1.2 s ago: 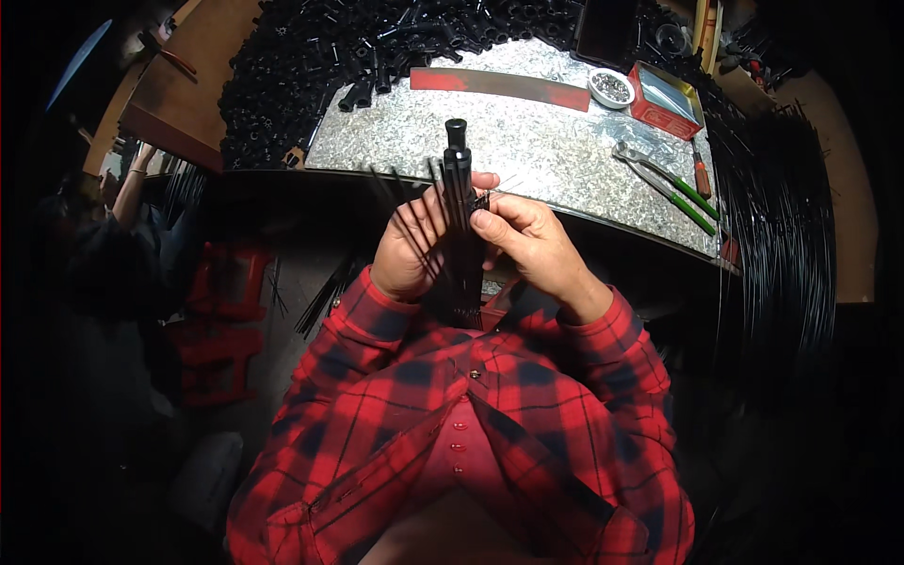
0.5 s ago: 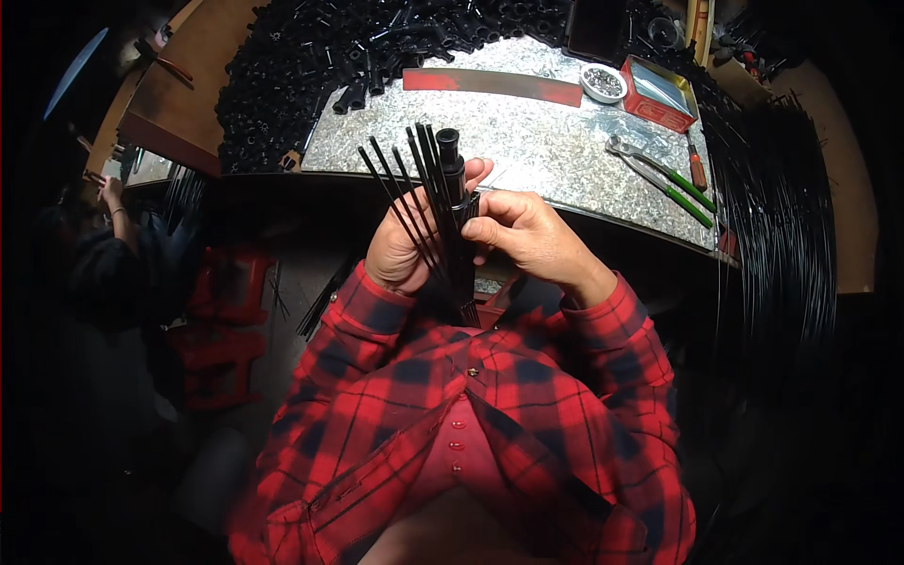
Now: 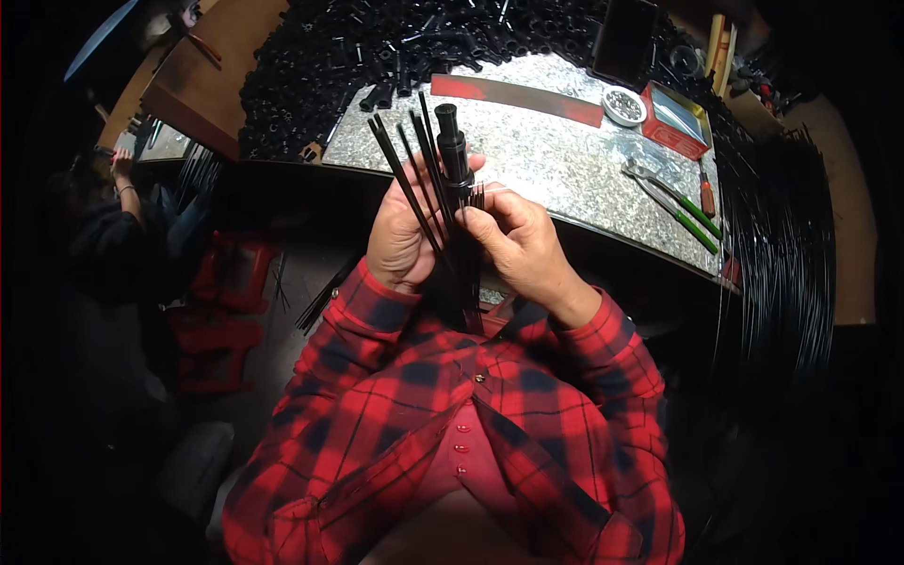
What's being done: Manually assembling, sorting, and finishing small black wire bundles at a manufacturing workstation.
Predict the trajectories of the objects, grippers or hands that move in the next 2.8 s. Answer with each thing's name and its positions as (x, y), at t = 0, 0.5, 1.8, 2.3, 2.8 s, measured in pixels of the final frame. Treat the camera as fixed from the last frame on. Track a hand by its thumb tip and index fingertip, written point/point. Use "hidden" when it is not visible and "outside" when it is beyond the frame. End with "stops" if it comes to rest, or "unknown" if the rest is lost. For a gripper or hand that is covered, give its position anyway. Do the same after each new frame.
black umbrella rib bundle with plastic runner: (452, 198) (405, 184) (415, 179) (379, 190) (374, 201)
left hand: (421, 175)/(463, 158) (416, 194)/(411, 171) (404, 176)/(411, 156) (400, 188)/(380, 158) (400, 199)/(383, 181)
right hand: (460, 218)/(467, 222) (425, 212)/(443, 213) (421, 202)/(441, 210) (402, 207)/(413, 210) (405, 215)/(413, 214)

